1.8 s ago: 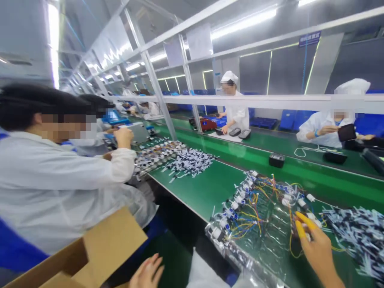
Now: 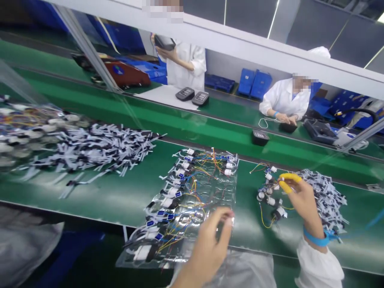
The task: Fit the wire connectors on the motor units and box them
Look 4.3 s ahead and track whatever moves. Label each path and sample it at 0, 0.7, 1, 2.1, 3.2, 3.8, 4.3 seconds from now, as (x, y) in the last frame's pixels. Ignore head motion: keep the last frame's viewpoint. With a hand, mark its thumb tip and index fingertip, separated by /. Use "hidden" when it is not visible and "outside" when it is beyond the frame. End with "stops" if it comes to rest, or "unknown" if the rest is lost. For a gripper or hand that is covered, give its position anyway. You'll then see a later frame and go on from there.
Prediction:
black and white motor unit with wires: (262, 196) (260, 195) (260, 194) hidden (225, 215) (201, 229) (178, 237)
black and white motor unit with wires: (271, 201) (260, 215) (256, 221) (258, 216) (255, 220) stops
left hand: (228, 222)/(231, 217) (265, 193)/(273, 191) (260, 182)/(264, 185) unknown
right hand: (280, 183)/(279, 178) (269, 194)/(267, 191) (282, 187)/(282, 184) (263, 253)/(259, 257) (278, 205)/(275, 204) (222, 236)/(214, 229) (197, 233)/(189, 235)

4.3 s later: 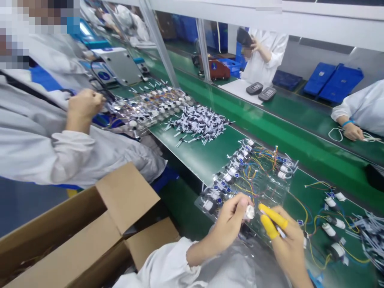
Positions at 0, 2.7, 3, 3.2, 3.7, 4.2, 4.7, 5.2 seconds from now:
black and white motor unit with wires: (248, 212) hidden hidden hidden (263, 206) (264, 212) (258, 224) (258, 224)

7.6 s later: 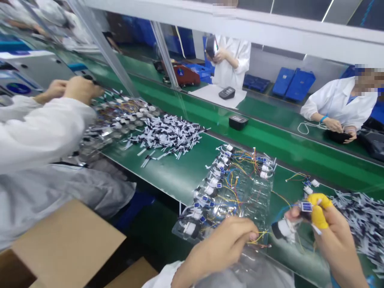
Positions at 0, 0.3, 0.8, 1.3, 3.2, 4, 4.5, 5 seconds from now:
black and white motor unit with wires: (283, 230) (289, 197) (288, 196) (274, 180) (263, 182) stops
small white motor unit with wires: (314, 183) (314, 183) (314, 183) (314, 183) (300, 165) hidden hidden (219, 236)
left hand: (255, 233)/(261, 249) (257, 194)/(255, 208) (273, 221)/(259, 200) (259, 167)/(252, 173) (267, 223)/(274, 231) unknown
right hand: (309, 206)/(300, 209) (316, 187)/(309, 188) (311, 191)/(307, 190) (288, 173)/(287, 173) (337, 164)/(330, 159) unknown

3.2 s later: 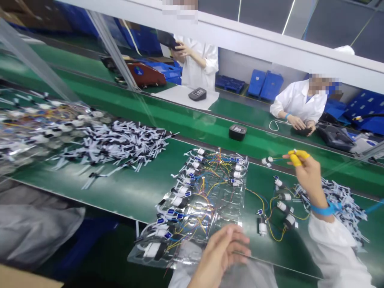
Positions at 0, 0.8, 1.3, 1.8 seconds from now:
small white motor unit with wires: (267, 162) hidden hidden (168, 260)

